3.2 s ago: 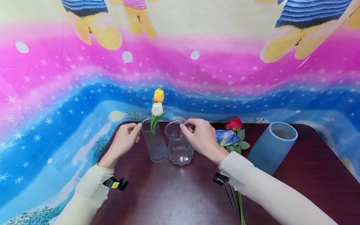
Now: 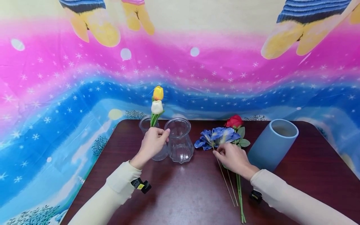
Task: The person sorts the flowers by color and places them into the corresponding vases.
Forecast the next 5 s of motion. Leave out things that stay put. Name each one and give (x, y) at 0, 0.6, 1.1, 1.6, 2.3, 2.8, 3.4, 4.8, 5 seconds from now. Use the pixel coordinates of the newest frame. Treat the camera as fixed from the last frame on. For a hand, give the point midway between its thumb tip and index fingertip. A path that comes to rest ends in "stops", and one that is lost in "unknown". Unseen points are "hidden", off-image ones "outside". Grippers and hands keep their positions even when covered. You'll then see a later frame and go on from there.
blue iris flower: (206, 142) (206, 142) (206, 142) (205, 141) (207, 131) (210, 123) (218, 113) (241, 94) (243, 90)
right hand: (216, 154) (218, 159) (220, 163) (220, 160) (218, 154) (219, 148) (219, 138) (228, 118) (228, 114)

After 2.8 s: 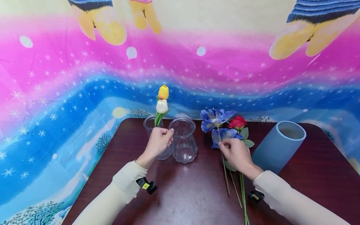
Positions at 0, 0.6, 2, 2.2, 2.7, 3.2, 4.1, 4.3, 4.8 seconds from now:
blue iris flower: (217, 124) (226, 113) (251, 94) (254, 91) (266, 85) (276, 77) (239, 81) (230, 82) (211, 84)
right hand: (223, 149) (224, 139) (234, 119) (234, 115) (237, 106) (240, 97) (215, 100) (209, 103) (197, 108)

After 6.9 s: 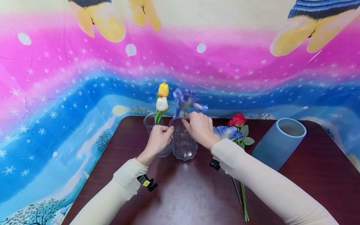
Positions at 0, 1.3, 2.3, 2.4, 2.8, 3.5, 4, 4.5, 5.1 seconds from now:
blue iris flower: (228, 133) (228, 133) (228, 133) (228, 133) (228, 133) (228, 133) (228, 133) (228, 133) (220, 138)
right hand: (185, 123) (198, 122) (210, 129) (211, 130) (218, 134) (225, 144) (228, 153) (228, 155) (227, 157)

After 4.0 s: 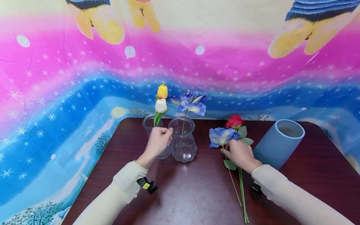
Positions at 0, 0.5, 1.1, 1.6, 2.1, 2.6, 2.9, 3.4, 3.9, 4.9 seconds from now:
blue iris flower: (222, 138) (222, 138) (219, 140) (218, 139) (219, 133) (219, 125) (221, 122) (223, 118) (228, 114) (248, 103)
right hand: (227, 154) (227, 157) (226, 158) (227, 156) (226, 151) (224, 147) (222, 143) (223, 140) (226, 135) (234, 123)

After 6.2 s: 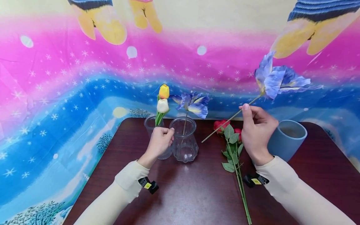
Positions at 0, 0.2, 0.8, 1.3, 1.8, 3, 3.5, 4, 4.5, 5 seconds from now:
blue iris flower: (273, 84) (274, 81) (270, 76) (256, 78) (239, 85) (209, 102) (202, 106) (200, 109) (195, 116) (210, 116)
right hand: (245, 105) (245, 102) (238, 96) (226, 98) (215, 102) (196, 119) (191, 123) (189, 125) (191, 127) (203, 133)

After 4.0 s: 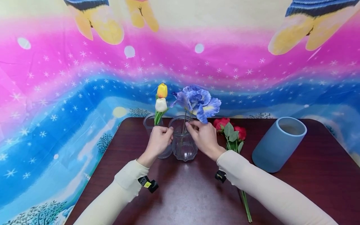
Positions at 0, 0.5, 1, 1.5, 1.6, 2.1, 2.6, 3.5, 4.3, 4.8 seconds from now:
blue iris flower: (198, 108) (193, 115) (207, 114) stops
left hand: (174, 134) (174, 134) (174, 134) (174, 134) (173, 135) (175, 141) (185, 148) (207, 153) (222, 154) (227, 156)
right hand: (188, 124) (189, 126) (202, 131) (208, 134) (210, 135) (209, 138) (225, 135) (254, 117) (291, 110) (293, 117)

